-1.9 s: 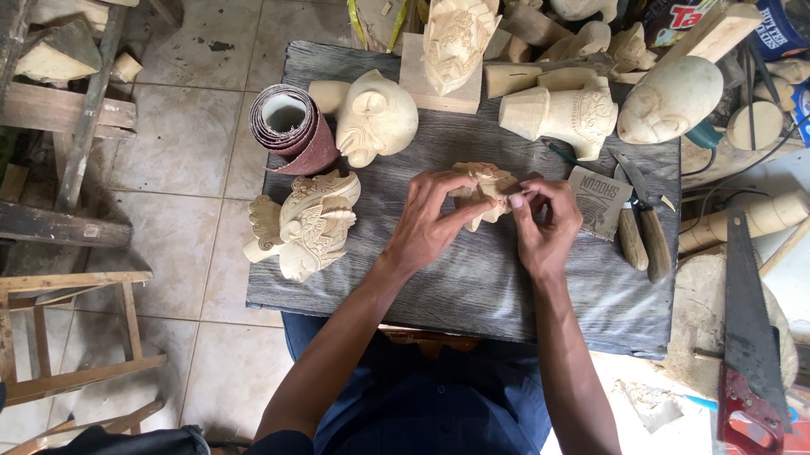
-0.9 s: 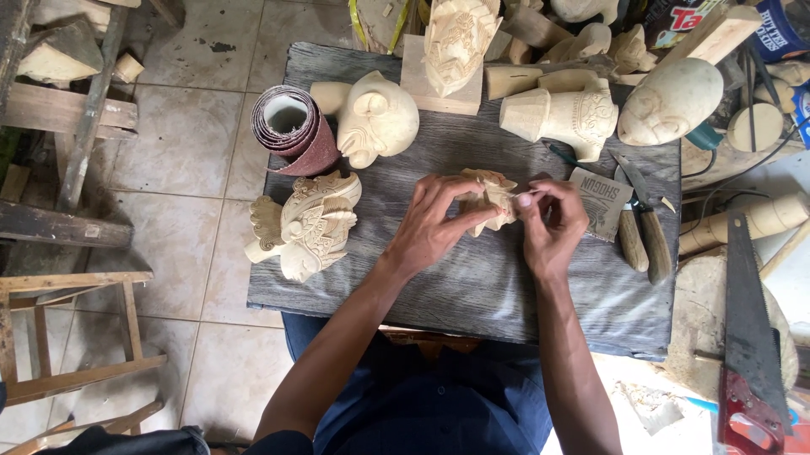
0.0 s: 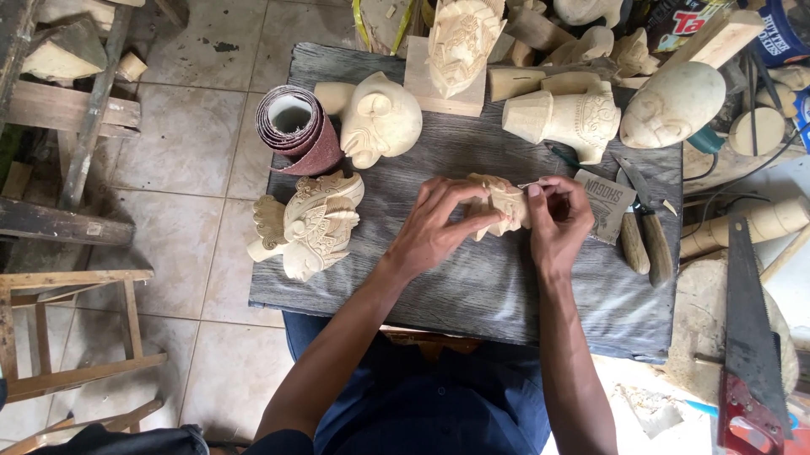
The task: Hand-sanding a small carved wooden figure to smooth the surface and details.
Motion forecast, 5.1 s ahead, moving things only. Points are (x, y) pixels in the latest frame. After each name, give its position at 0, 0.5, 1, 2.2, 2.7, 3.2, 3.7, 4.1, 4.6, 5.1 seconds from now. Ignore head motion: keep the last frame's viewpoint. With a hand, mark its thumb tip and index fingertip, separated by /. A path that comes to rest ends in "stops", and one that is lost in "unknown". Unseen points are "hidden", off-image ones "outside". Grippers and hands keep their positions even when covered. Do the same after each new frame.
small carved wooden figure: (496, 205) (489, 200) (491, 199) (493, 200) (496, 198) (489, 197) (490, 197) (488, 187) (480, 185) (486, 189)
small folded piece of sandpaper: (532, 185) (523, 199) (525, 199) (530, 188) (549, 192) (521, 190) (520, 191) (521, 199) (514, 200) (503, 206)
left hand: (479, 218)/(501, 214) (476, 213)/(497, 206) (474, 212)/(491, 202) (473, 211)/(483, 205) (480, 216)/(486, 193) (480, 211)/(484, 200) (480, 210)/(487, 199) (479, 207)/(470, 183) (478, 206)/(445, 170) (485, 211)/(458, 174)
right hand: (534, 186)/(543, 181) (519, 199)/(532, 193) (524, 197)/(538, 191) (530, 190)/(539, 186) (537, 211)/(551, 194) (519, 204)/(533, 192) (521, 203)/(540, 188) (520, 210)/(538, 198) (513, 208)/(526, 198) (500, 211)/(510, 208)

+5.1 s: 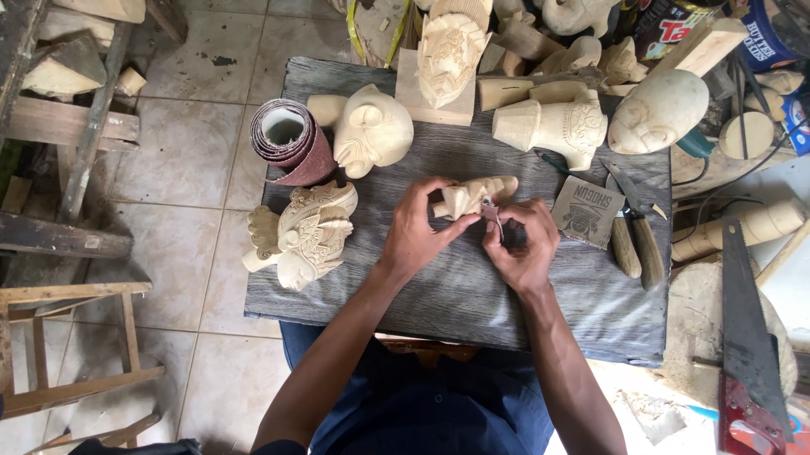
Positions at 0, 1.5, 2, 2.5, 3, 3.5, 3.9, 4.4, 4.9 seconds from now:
small carved wooden figure: (475, 196) (481, 187) (488, 190) (486, 191) (485, 194) (496, 204) (492, 192) (507, 187) (510, 193)
small folded piece of sandpaper: (491, 212) (501, 188) (509, 193) (505, 203) (500, 198) (507, 202) (504, 192) (505, 194) (477, 193)
left hand: (474, 218)/(447, 182) (475, 203)/(471, 177) (477, 209)/(474, 191) (477, 211)/(468, 190) (480, 214)/(488, 196) (486, 219)/(499, 201) (477, 209)/(486, 190) (477, 222)/(488, 195) (464, 199)/(465, 178)
right hand: (488, 217)/(498, 214) (505, 202)/(509, 185) (510, 207)/(523, 195) (512, 220)/(516, 212) (508, 211)/(511, 205) (517, 210)/(512, 195) (475, 222)/(513, 187) (508, 212)/(536, 159) (513, 220)/(543, 166)

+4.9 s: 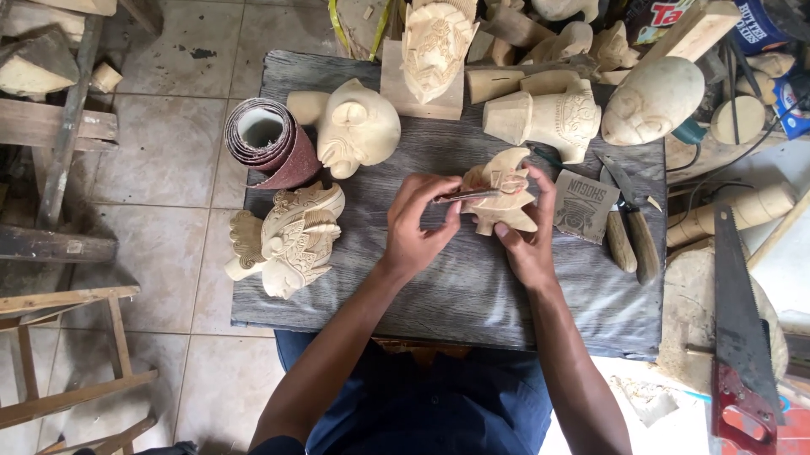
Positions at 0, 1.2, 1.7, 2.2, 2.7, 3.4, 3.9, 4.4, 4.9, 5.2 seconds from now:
small folded piece of sandpaper: (468, 195) (503, 192) (496, 190) (504, 192) (509, 183) (501, 186) (497, 170) (505, 173) (511, 165) (489, 168)
left hand: (455, 201)/(456, 179) (483, 201)/(485, 195) (473, 201)/(478, 197) (480, 198)/(483, 198) (486, 192)/(489, 193) (480, 196)/(481, 199) (477, 182)/(478, 179) (481, 188)/(481, 188) (491, 181)/(495, 176) (470, 182)/(473, 178)
right hand: (506, 221)/(537, 163) (495, 231)/(524, 171) (501, 230)/(532, 167) (508, 230)/(528, 164) (507, 224)/(536, 170) (515, 217)/(548, 174) (515, 218)/(543, 174) (513, 208)/(544, 175) (498, 209)/(531, 183) (495, 207)/(523, 182)

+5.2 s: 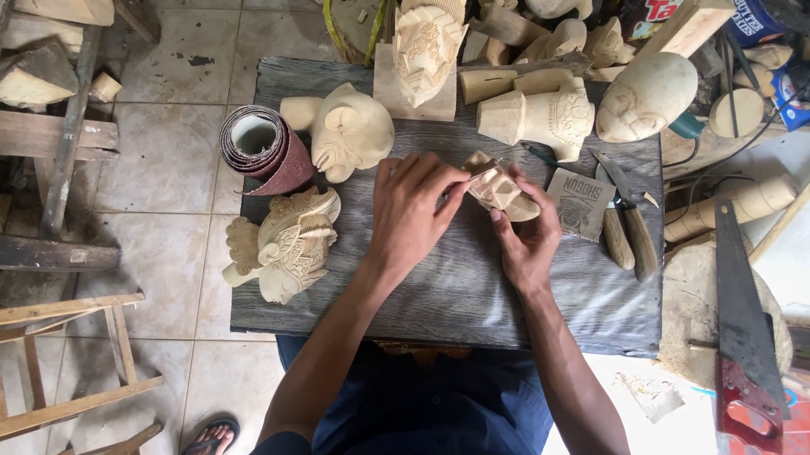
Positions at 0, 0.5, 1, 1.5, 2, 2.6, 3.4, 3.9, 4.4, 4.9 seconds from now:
small folded piece of sandpaper: (481, 169) (490, 162) (470, 167) (475, 173) (480, 178) (500, 190) (498, 184) (472, 181) (466, 182) (494, 184)
left hand: (463, 184)/(465, 180) (469, 179)/(470, 172) (452, 184)/(452, 180) (454, 182)/(456, 180) (455, 180)/(463, 178) (475, 192)/(476, 191) (471, 189)/(476, 188) (453, 190)/(455, 186) (443, 186)/(448, 184) (472, 192)/(475, 187)
right hand: (489, 208)/(516, 182) (491, 210)/(523, 188) (501, 206)/(528, 187) (489, 209)/(507, 197) stops

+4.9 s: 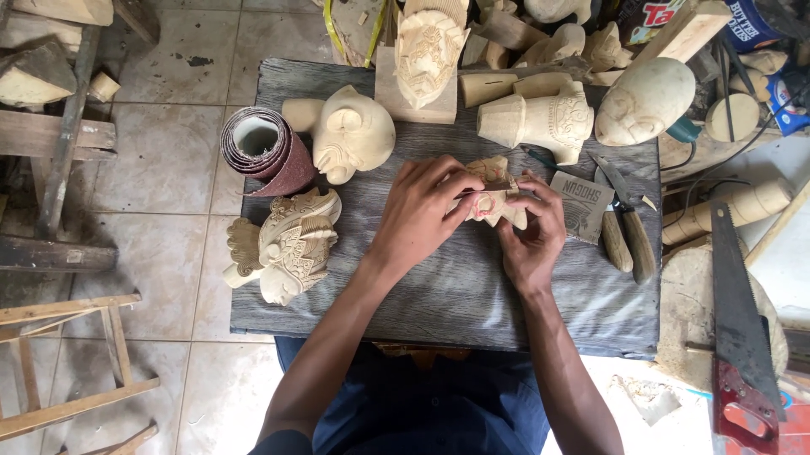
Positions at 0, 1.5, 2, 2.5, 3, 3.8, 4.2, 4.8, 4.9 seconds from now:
small folded piece of sandpaper: (496, 187) (477, 171) (477, 176) (465, 179) (487, 187) (482, 192) (480, 193) (476, 188) (478, 187)
left hand: (474, 195)/(477, 190) (460, 191)/(467, 188) (461, 193)/(477, 187) (454, 196)/(464, 192) (475, 203)/(486, 200) (459, 213)/(478, 206) (459, 211)/(480, 205) (455, 204)/(476, 199) (455, 203)/(476, 198)
right hand: (504, 209)/(512, 203) (507, 209)/(514, 201) (505, 210)/(511, 201) (515, 203)/(527, 200) (507, 214)/(529, 190) (510, 204)/(526, 176) (508, 203)/(529, 173) (474, 220)/(528, 171) (472, 220)/(531, 175)

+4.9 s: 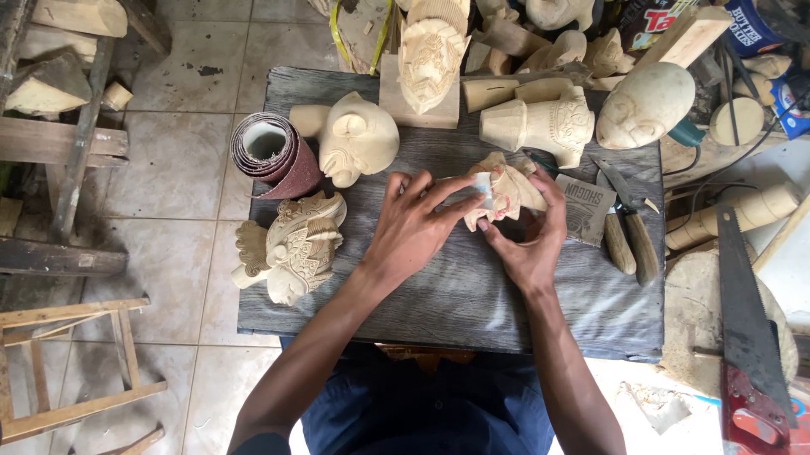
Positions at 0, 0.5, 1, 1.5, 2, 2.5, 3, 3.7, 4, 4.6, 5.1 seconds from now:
small folded piece of sandpaper: (480, 188) (475, 200) (486, 193) (468, 199) (473, 198) (478, 200) (472, 200) (471, 199) (475, 201) (463, 189) (471, 196)
right hand: (475, 221)/(532, 177) (478, 229)/(528, 179) (473, 232)/(516, 180) (483, 226)/(534, 175) (481, 228)/(528, 176) (475, 232)/(520, 180) (490, 221)/(540, 174) (492, 215)/(550, 167) (475, 232)/(518, 178) (491, 219)/(546, 170) (478, 229)/(526, 175)

